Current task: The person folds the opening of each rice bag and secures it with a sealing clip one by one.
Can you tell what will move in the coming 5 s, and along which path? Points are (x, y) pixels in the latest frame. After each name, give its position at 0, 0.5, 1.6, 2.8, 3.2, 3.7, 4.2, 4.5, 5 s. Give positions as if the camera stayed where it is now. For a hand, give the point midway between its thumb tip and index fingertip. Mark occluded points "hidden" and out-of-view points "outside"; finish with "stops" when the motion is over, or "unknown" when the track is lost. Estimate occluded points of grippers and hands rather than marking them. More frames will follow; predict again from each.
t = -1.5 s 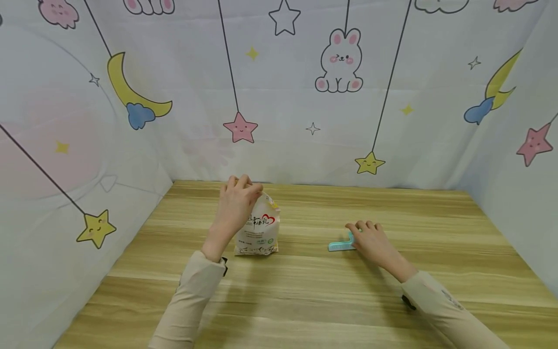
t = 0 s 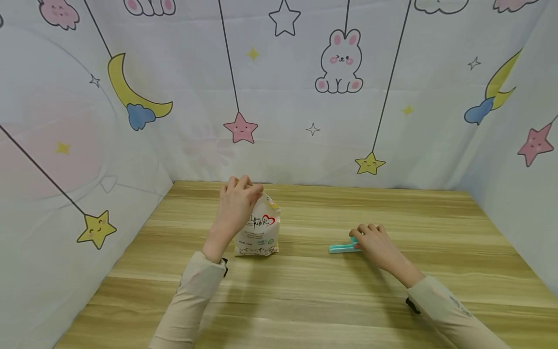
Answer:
turquoise sealing clip: (349, 246) (347, 245) (343, 234) (334, 232) (330, 231) (323, 231) (316, 227) (314, 224) (308, 220)
right hand: (346, 241) (346, 239) (341, 230) (332, 226) (329, 223) (322, 223) (315, 219) (314, 217) (310, 213)

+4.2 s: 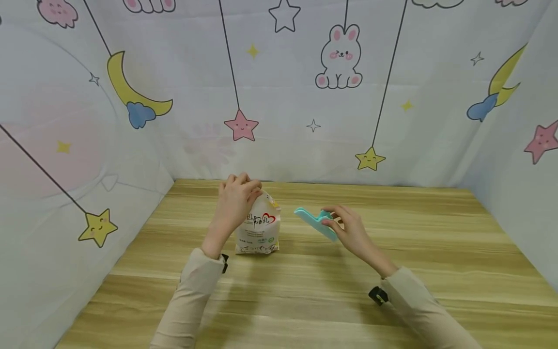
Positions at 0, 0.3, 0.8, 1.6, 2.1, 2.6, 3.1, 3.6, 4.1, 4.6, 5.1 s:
turquoise sealing clip: (317, 223) (315, 220) (310, 216) (303, 210) (300, 209) (295, 207) (289, 204) (285, 201) (283, 202) (278, 199) (277, 198)
right hand: (316, 216) (315, 213) (311, 209) (306, 205) (302, 204) (297, 203) (292, 201) (288, 198) (286, 198) (281, 195) (280, 193)

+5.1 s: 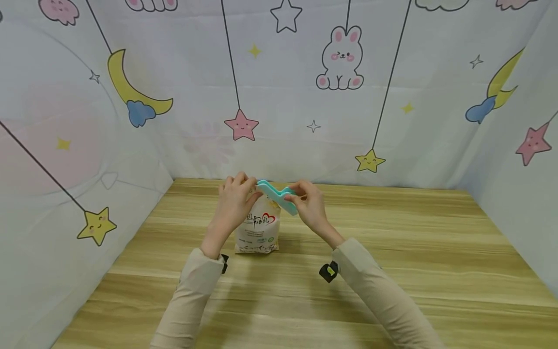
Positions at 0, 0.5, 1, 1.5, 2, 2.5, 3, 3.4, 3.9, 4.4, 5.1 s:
left hand: (257, 191) (257, 190) (257, 190) (258, 188) (257, 184) (257, 181) stops

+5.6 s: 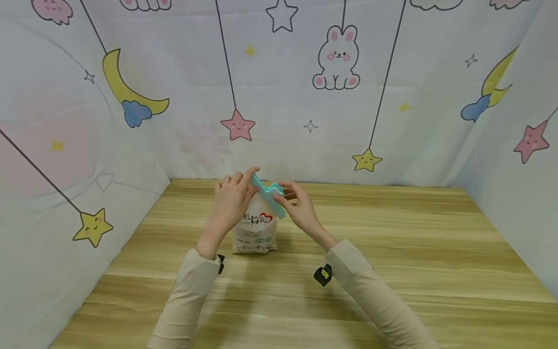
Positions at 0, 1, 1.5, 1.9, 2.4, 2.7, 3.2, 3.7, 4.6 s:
right hand: (271, 190) (274, 196) (273, 201) (271, 205) stops

